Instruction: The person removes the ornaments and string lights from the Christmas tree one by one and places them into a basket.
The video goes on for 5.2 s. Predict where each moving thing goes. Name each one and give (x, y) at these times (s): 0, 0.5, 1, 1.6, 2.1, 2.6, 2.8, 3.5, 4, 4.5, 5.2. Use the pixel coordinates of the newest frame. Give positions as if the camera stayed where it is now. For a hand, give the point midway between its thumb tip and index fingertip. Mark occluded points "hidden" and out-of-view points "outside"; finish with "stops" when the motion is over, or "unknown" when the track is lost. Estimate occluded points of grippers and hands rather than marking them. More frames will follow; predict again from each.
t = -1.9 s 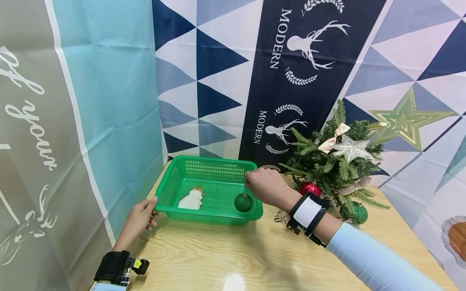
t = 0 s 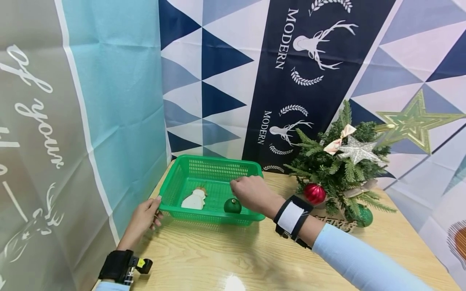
green glitter ball ornament: (232, 207) (230, 207) (226, 207) (219, 206) (214, 205) (212, 205) (212, 205) (208, 205) (216, 196) stops
right hand: (244, 192) (240, 194) (238, 193) (230, 193) (224, 196) (221, 197) (221, 197) (219, 199) (245, 196) (322, 161) (334, 171)

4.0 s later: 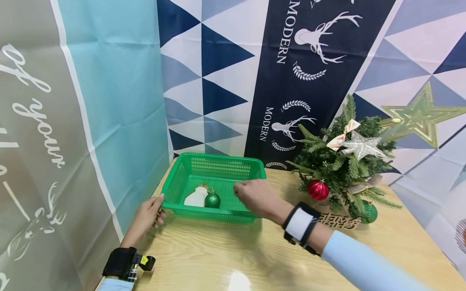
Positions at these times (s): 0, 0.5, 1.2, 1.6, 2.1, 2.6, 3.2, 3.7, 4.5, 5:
red ribbed ball ornament: (317, 190) (317, 190) (317, 190) (319, 188) (321, 183) (326, 179) stops
right hand: (247, 193) (325, 157) (337, 168) (341, 162) (341, 156) (345, 149) (342, 155) (340, 155) (351, 155) (349, 157)

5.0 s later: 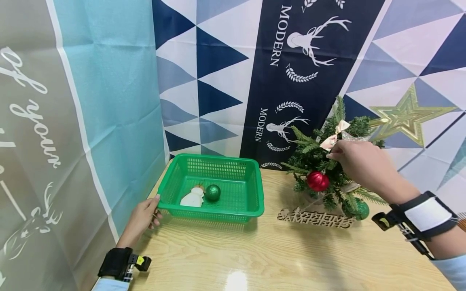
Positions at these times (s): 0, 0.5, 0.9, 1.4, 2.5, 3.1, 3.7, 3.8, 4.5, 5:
red ribbed ball ornament: (317, 181) (318, 182) (321, 183) (324, 183) (317, 188) (318, 185) (318, 185) (319, 187) (316, 198) (311, 200)
right hand: (340, 156) (334, 157) (333, 159) (335, 158) (338, 159) (344, 162) (345, 166) (348, 169) (349, 178) (333, 176)

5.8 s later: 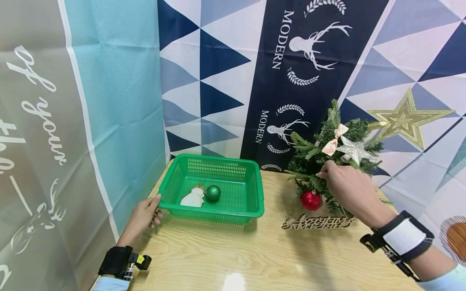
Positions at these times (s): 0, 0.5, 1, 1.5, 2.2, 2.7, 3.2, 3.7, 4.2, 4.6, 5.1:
red ribbed ball ornament: (311, 200) (304, 198) (297, 195) (289, 195) (283, 195) (280, 195) (277, 195) (274, 196) (270, 195) (269, 194) (265, 195)
right hand: (329, 175) (322, 174) (315, 173) (307, 172) (300, 172) (295, 172) (291, 172) (288, 172) (285, 172) (283, 172) (279, 172)

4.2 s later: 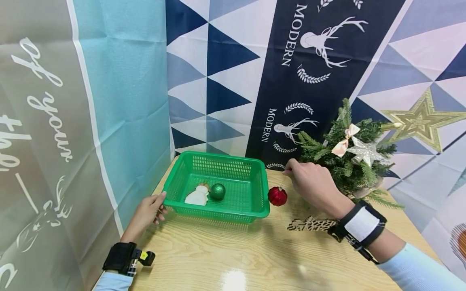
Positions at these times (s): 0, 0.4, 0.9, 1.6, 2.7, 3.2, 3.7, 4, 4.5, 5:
red ribbed ball ornament: (277, 196) (276, 195) (272, 196) (269, 196) (265, 197) (263, 197) (261, 197) (259, 197) (257, 198) (255, 200)
right hand: (293, 172) (292, 172) (287, 173) (284, 173) (280, 174) (276, 174) (275, 175) (273, 175) (271, 177) (268, 179)

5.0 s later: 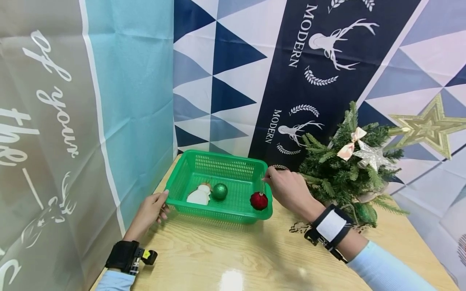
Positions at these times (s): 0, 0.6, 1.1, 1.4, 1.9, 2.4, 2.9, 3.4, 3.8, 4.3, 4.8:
red ribbed ball ornament: (258, 200) (253, 202) (248, 204) (247, 205) (241, 205) (237, 205) (232, 206) (226, 206) (225, 206) (224, 204) (230, 205)
right hand: (272, 180) (266, 183) (261, 185) (259, 187) (253, 188) (248, 190) (242, 192) (236, 195) (235, 198) (234, 201) (280, 210)

